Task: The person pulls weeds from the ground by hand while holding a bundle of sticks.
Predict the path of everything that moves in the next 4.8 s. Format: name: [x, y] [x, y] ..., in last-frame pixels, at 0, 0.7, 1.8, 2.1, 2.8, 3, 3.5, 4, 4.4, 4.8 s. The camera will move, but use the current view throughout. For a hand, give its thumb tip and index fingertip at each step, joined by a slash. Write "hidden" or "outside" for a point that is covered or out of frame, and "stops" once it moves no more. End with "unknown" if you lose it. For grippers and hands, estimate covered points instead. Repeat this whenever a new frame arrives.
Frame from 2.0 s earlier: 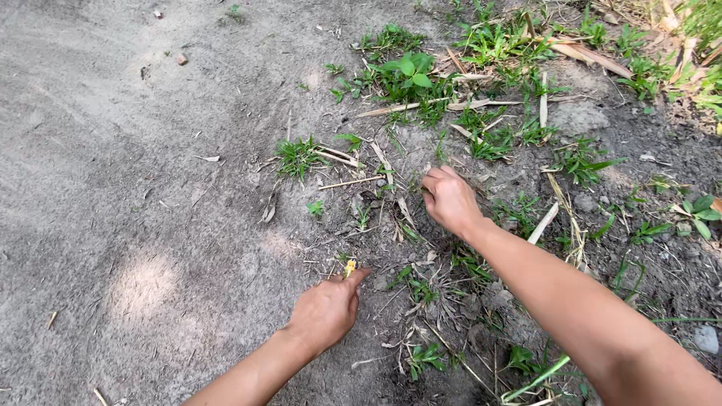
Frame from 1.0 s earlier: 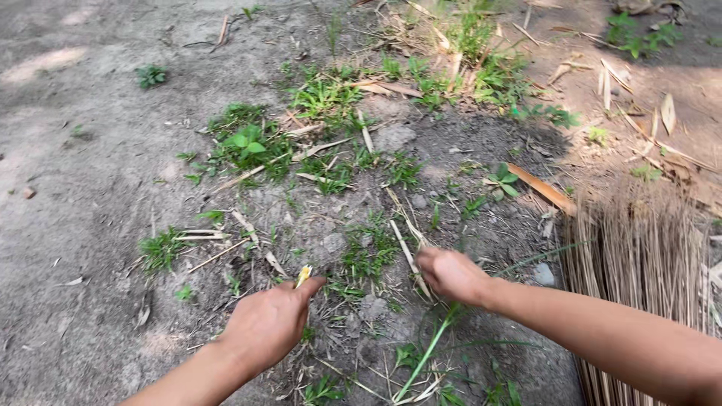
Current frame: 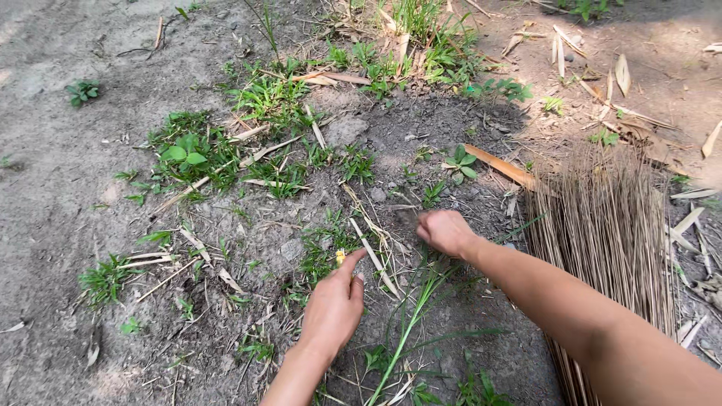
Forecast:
small yellow lighter: [340, 257] [354, 254] [340, 248] [291, 238] [271, 242] [271, 238] [271, 244] [263, 246] [289, 228] [325, 215]
small leafy weed: [434, 194] [442, 197] [409, 265] [371, 307] stops
green grass tuft: [357, 165] [357, 165] [357, 165] [357, 165] [357, 165] [357, 165] [357, 165] [346, 165] [343, 190] [387, 270]
left hand: [359, 278]/[362, 248] [372, 275]/[375, 245] [358, 268]/[359, 240] [313, 255]/[312, 229] [294, 257]/[291, 229] [295, 254]/[292, 227] [295, 255]/[292, 226] [285, 258]/[282, 230] [311, 243]/[308, 213] [347, 234]/[346, 206]
right hand: [419, 229]/[427, 229] [444, 213]/[444, 196] [412, 285]/[424, 283] [370, 292]/[379, 279] [353, 264]/[362, 262] [349, 290]/[367, 283] [346, 197]/[330, 186] [356, 174]/[360, 179] [343, 202]/[358, 208] [407, 196]/[408, 197]

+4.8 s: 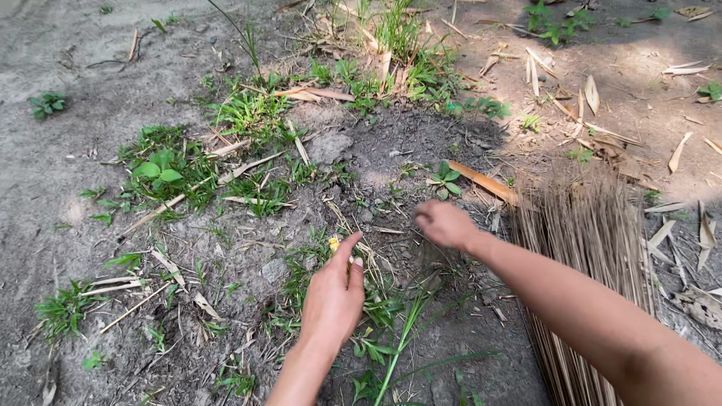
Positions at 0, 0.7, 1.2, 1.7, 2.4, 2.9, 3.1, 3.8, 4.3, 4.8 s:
small yellow lighter: [334, 244] [332, 260] [332, 255] [327, 251] [294, 261] [290, 259] [289, 259] [309, 249] [360, 299] [487, 404]
broad-leaved rosette weed: [444, 180] [456, 172] [444, 179] [405, 215] [363, 267] stops
left hand: [357, 264]/[355, 233] [359, 274]/[353, 248] [356, 270]/[352, 242] [350, 269]/[345, 239] [319, 273]/[313, 244] [314, 273]/[309, 242] [314, 273]/[310, 242] [311, 286]/[326, 256] [364, 329]/[375, 303] outside/[512, 403]
right hand: [414, 219]/[414, 219] [456, 184]/[459, 175] [449, 187]/[454, 190] [423, 229]/[407, 220] [382, 178]/[378, 171] [397, 183]/[397, 183] [410, 172]/[410, 172] [405, 219]/[405, 216] [428, 266]/[426, 265] outside

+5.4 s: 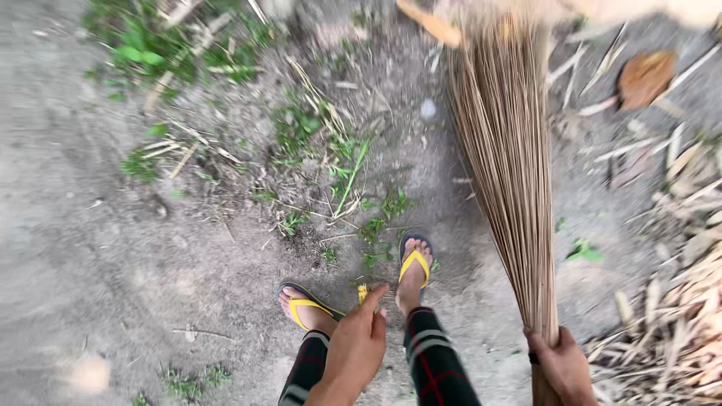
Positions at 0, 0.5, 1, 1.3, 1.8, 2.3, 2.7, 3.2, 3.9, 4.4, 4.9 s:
stick broom: [513, 186] hidden outside hidden outside hidden hidden outside hidden hidden hidden
small yellow lighter: [362, 293] [273, 263] outside outside outside outside outside outside [106, 43] outside outside
left hand: [381, 312]/[383, 286] [326, 285]/[316, 236] outside [24, 285]/[31, 215] outside [38, 193]/[49, 117] [62, 197]/[79, 111] [162, 67]/outside [160, 102]/[170, 23] outside outside
right hand: [529, 334]/[546, 343] [579, 348]/[564, 355] [345, 209]/[344, 240] [393, 174]/[388, 202] [343, 175]/[350, 197] [298, 310]/[276, 382] [696, 247]/[656, 261] [423, 161]/[416, 195] [337, 127]/[338, 169] outside/[167, 11] outside/[492, 11]

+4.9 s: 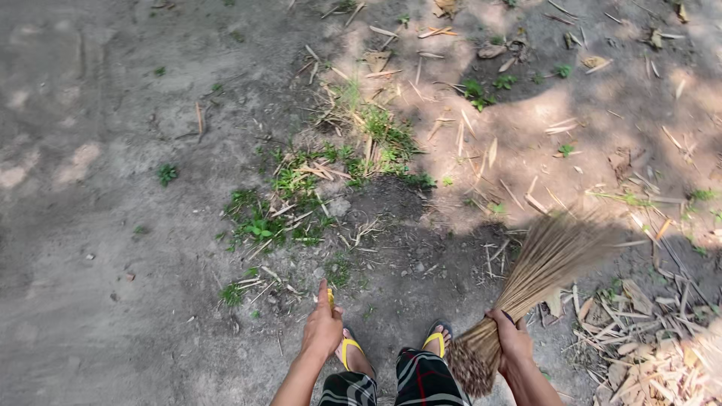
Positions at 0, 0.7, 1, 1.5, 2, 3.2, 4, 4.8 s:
stick broom: [525, 288] [530, 267] [539, 302] [559, 337] [599, 380] outside outside outside
small yellow lighter: [331, 297] [413, 262] [441, 252] [453, 258] [453, 282] [470, 383] outside outside
pile of dry leaves: [660, 355] [660, 355] [660, 355] [660, 355] [660, 355] [660, 355] [660, 355] outside
left hand: [337, 311]/[319, 281] [418, 272]/[406, 242] [442, 264]/[435, 233] [454, 269]/[448, 237] [455, 295]/[451, 260] [470, 399]/[470, 357] outside/[553, 403] outside
right hand: [493, 311]/[498, 309] [520, 288]/[517, 285] [554, 316]/[541, 321] [589, 368]/[568, 377] outside outside outside outside

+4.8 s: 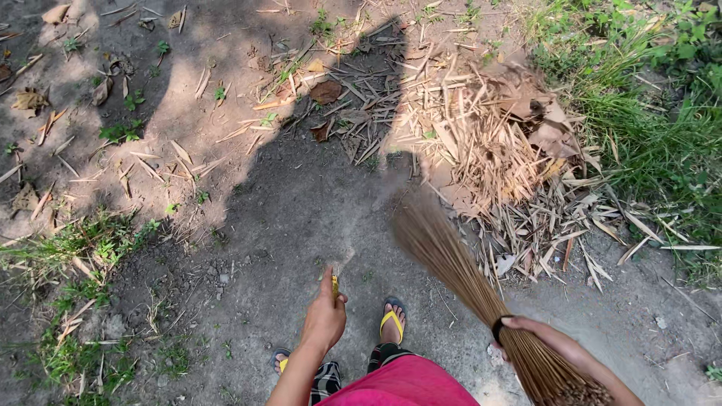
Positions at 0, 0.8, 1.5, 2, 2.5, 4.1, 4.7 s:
stick broom: [474, 293] [489, 375] [460, 153] [462, 149] [463, 144] [488, 206] [466, 49]
small yellow lighter: [335, 284] [390, 253] [373, 176] [407, 168] [402, 181] [442, 226] [446, 206]
pile of dry leaves: [496, 147] [483, 124] [487, 72] [460, 54] [470, 61] [474, 92] [486, 21]
left hand: [339, 298]/[325, 268] [389, 263]/[390, 232] [369, 186]/[373, 162] [402, 176]/[411, 151] [393, 190]/[405, 165] [463, 233]/[463, 228] [474, 103]/[472, 115]
right hand: [508, 320]/[500, 330] outside [446, 191]/[443, 203] unknown

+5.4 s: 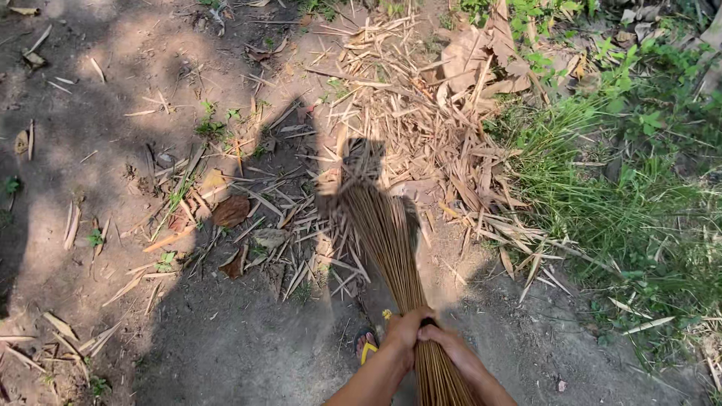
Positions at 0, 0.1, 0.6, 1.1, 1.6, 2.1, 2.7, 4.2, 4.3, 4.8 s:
stick broom: [395, 271] [405, 249] [411, 357] [431, 269] [386, 249] [290, 337] [272, 212] [121, 299] [170, 258] outside
small yellow lighter: [387, 315] [405, 316] [381, 386] outside outside [260, 393] [251, 384] outside outside outside
left hand: [427, 314]/[429, 323] [450, 315]/[443, 317] [403, 359]/[384, 371] [394, 388]/[374, 400] [331, 390]/[308, 400] [281, 358]/[261, 372] [266, 345]/[252, 364] outside outside outside
right hand: [425, 336]/[418, 340] [445, 340]/[439, 337] [476, 368]/[476, 375] [478, 317]/[473, 307] [395, 272]/[401, 276] [345, 351]/[351, 354] [284, 249]/[289, 240] [132, 290]/[142, 295] [155, 274]/[164, 285] outside

